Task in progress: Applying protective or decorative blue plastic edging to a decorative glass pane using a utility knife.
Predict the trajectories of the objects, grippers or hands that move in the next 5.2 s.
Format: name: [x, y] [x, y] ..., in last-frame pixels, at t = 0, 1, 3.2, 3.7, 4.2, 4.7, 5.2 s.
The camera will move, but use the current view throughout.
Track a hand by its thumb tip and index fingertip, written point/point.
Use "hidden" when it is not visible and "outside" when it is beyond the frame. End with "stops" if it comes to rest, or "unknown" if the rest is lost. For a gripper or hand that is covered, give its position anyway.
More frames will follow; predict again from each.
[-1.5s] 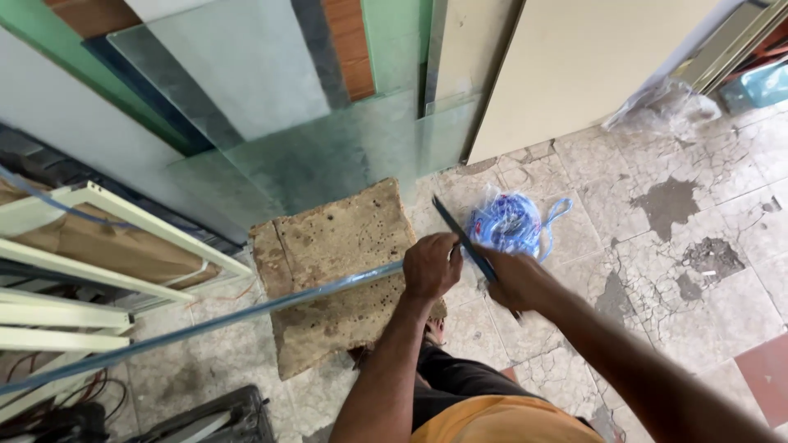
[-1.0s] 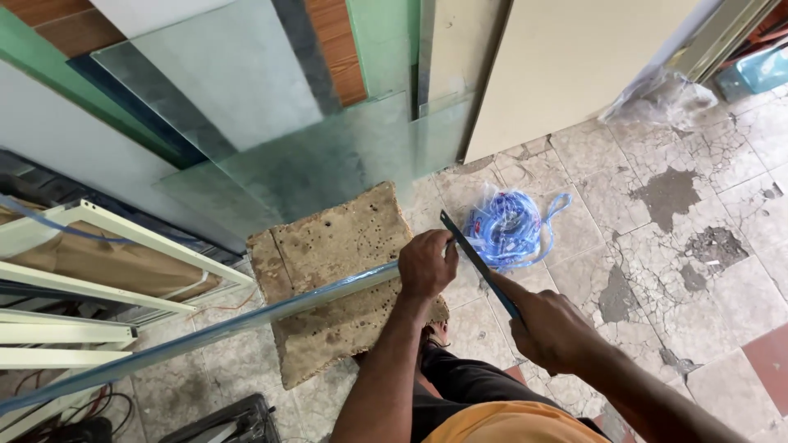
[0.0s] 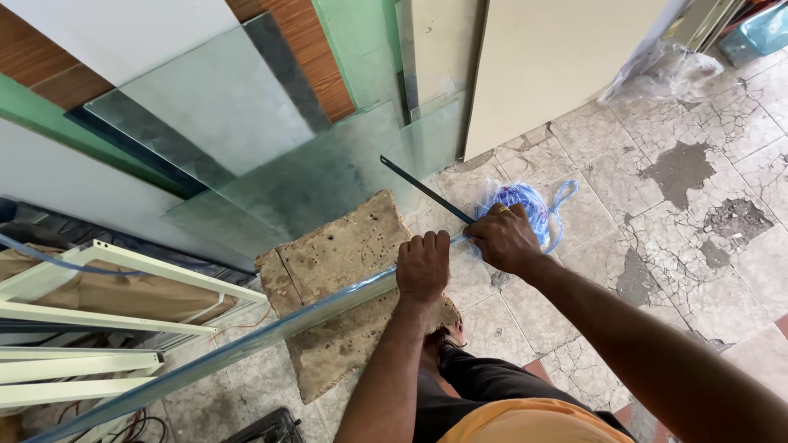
patterned glass pane: [252, 341] [257, 346] hidden hidden [74, 291] [48, 314] [33, 322]
blue plastic edging strip: [376, 278] [382, 288] hidden hidden outside outside outside
left hand: [440, 246]/[440, 241] [442, 264]/[443, 251] unknown
right hand: [468, 238]/[468, 236] [451, 262]/[452, 248] unknown

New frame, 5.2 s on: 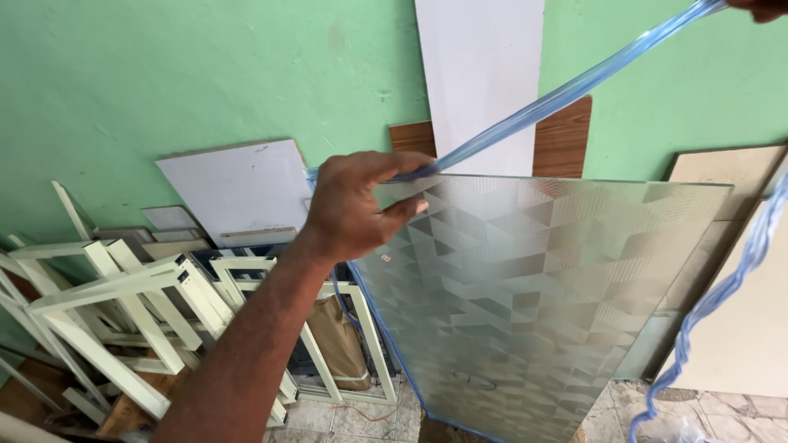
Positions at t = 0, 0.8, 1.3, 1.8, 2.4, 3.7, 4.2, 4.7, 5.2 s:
dark blue hacksaw blade: hidden outside outside [605, 12] [593, 50] [637, 49] [638, 67] [553, 64] [675, 30]
patterned glass pane: [517, 302] [516, 289] [508, 296] [511, 294] [517, 303] [515, 293] [512, 298] [501, 309] [494, 299]
blue plastic edging strip: [566, 94] [598, 122] [608, 139] [618, 152] [635, 176] [548, 176] [632, 192] [591, 180] [613, 165]
left hand: [428, 199]/[431, 158] [484, 199]/[492, 137] [517, 208]/[515, 163] [541, 196]/[562, 147] [608, 214]/[599, 176] [432, 207]/[404, 145] [605, 243]/[582, 191] [571, 231]/[543, 208] [576, 216]/[570, 179]
right hand: [696, 27]/[693, 28] [705, 80]/[700, 78] [667, 110]/[675, 101] [675, 134]/[678, 123] [666, 172]/[667, 165] [695, 192]/[678, 181] [690, 213]/[676, 192] [641, 179]/[630, 166] [645, 186]/[631, 167]

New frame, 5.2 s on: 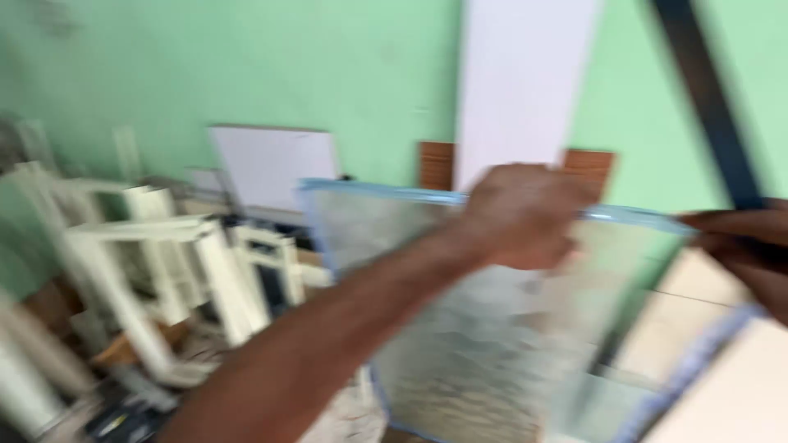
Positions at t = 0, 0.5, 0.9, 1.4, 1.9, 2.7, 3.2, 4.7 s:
dark blue hacksaw blade: [712, 108] [758, 152] [741, 196] [692, 249] [667, 214] [709, 253] [687, 221] [688, 182]
patterned glass pane: [486, 314] [489, 326] [466, 314] [453, 322] [468, 318] [476, 318] [471, 327] [475, 332]
blue plastic edging strip: [628, 218] [670, 233] [675, 237] [667, 246] [666, 247] [663, 245] [664, 251] [655, 235]
left hand: [581, 255]/[583, 221] [651, 226]/[650, 224] [646, 218]/[653, 215] [653, 223]/[654, 217] [643, 219]/[653, 215] [650, 221]/[644, 216] [644, 223]/[633, 221] [624, 257]/[613, 232]
right hand: [656, 246]/[647, 226] [694, 257]/[694, 232] [751, 298]/outside [751, 315]/[739, 272] [733, 293]/[721, 259] outside [751, 289]/[751, 266] [667, 248]/[662, 233]

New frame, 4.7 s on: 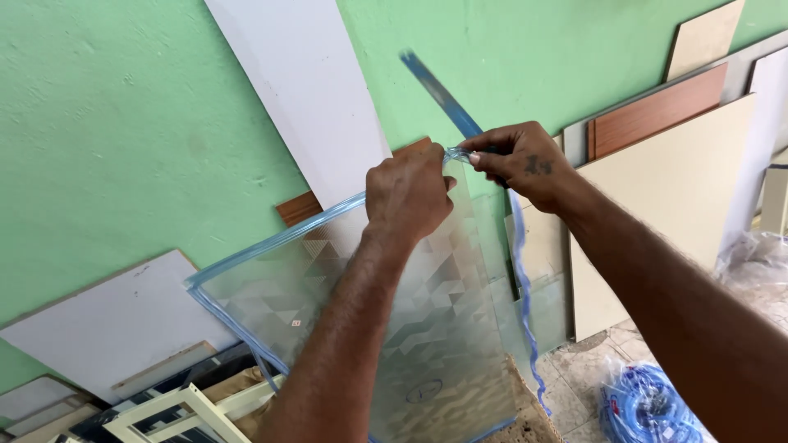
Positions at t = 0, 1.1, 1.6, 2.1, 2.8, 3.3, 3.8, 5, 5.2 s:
dark blue hacksaw blade: [449, 106] [485, 275] [470, 296] [457, 315] [469, 345] [450, 285] [475, 298] [472, 307] [472, 316]
patterned glass pane: [400, 320] [378, 309] [326, 338] [337, 424] outside [444, 437] [446, 431] [447, 418] [450, 413]
blue plastic edging strip: [458, 154] [460, 193] [401, 272] [318, 409] [394, 427] [393, 408] [401, 396] [405, 389] [406, 387]
left hand: [452, 183]/[434, 170] [431, 208]/[404, 178] unknown
right hand: [470, 158]/[462, 150] [469, 305]/[475, 276] [438, 373]/[449, 348] [439, 360]/[447, 346] [485, 368]/[483, 355] [476, 336]/[470, 325] [501, 312]/[496, 304] [494, 319]/[482, 316] [492, 315]/[482, 316]

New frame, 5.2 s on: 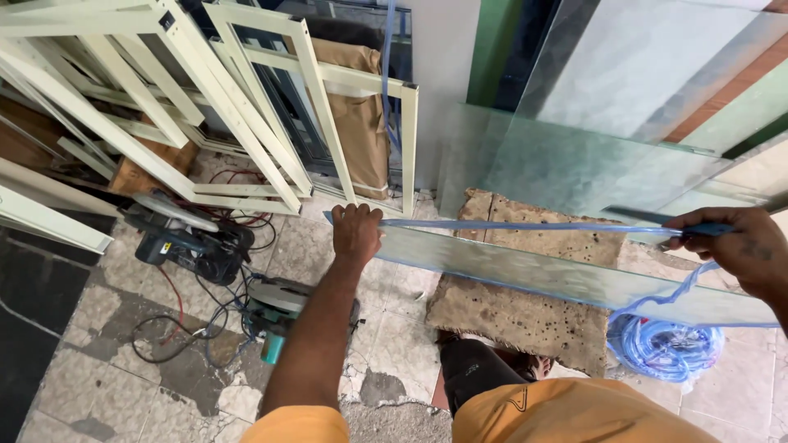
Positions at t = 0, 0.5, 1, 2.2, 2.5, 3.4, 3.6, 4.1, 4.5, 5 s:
dark blue hacksaw blade: [659, 219] [635, 245] hidden [641, 227] [636, 235] [591, 228] [580, 226] [722, 287] [747, 270] [712, 245]
patterned glass pane: [548, 274] [545, 279] [550, 280] [551, 281] [554, 284] [534, 267] [510, 251] [489, 255] [489, 258] [454, 243]
blue plastic edging strip: [529, 226] [539, 233] [545, 240] [564, 254] [582, 261] [552, 258] [523, 243] [588, 278] [601, 259] [607, 264]
left hand: [380, 236]/[378, 221] [405, 247]/[405, 219] [411, 247]/[412, 235] [472, 265]/[472, 250] [501, 273]/[497, 266] [504, 264]/[502, 252] [476, 242]/[468, 234] [461, 243]/[457, 235] [479, 249]/[478, 234] [501, 260]/[504, 248]
right hand: [688, 236]/[672, 227] [686, 224]/[679, 231] [687, 245]/[684, 248] [652, 265]/[650, 252] [641, 262]/[638, 252] [609, 271]/[603, 270] [582, 259]/[578, 251] [728, 329]/[738, 315] [753, 291]/[744, 277] [708, 286]/[707, 271]

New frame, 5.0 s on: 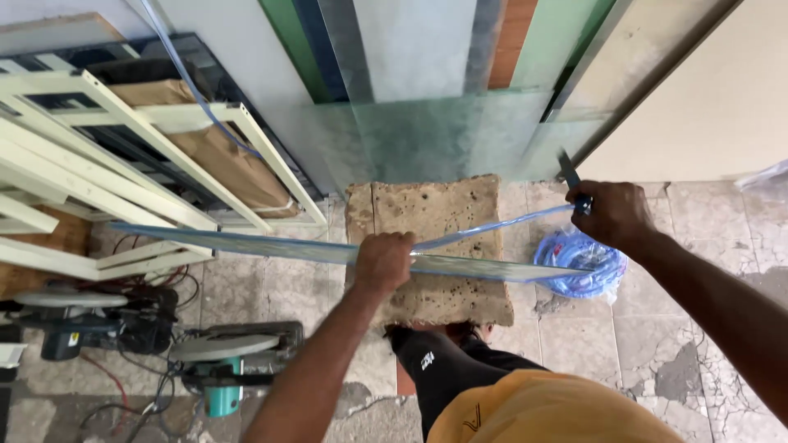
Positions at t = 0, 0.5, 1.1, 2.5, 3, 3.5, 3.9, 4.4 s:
dark blue hacksaw blade: [573, 180] [565, 196] [556, 216] [573, 220] [578, 217] [643, 183] [622, 209] [597, 202]
patterned glass pane: [351, 253] [362, 254] [352, 251] [360, 248] [369, 245] [370, 236] [392, 240] [384, 241]
blue plastic edging strip: [492, 226] [509, 239] [536, 254] [572, 262] [569, 262] [593, 249] [582, 252] [573, 257]
left hand: [400, 255]/[400, 241] [438, 263]/[436, 250] [493, 263]/[494, 253] [553, 264]/[562, 249] [557, 261]/[568, 244] [576, 248]/[575, 244] [579, 246]/[579, 243] [579, 247]/[582, 241]
right hand: [580, 219]/[576, 204] [584, 225]/[575, 221] [575, 258]/[564, 243] [591, 256]/[583, 257] [592, 258]/[583, 255] [638, 266]/[643, 243] [605, 278]/[621, 252] [585, 284]/[603, 240]

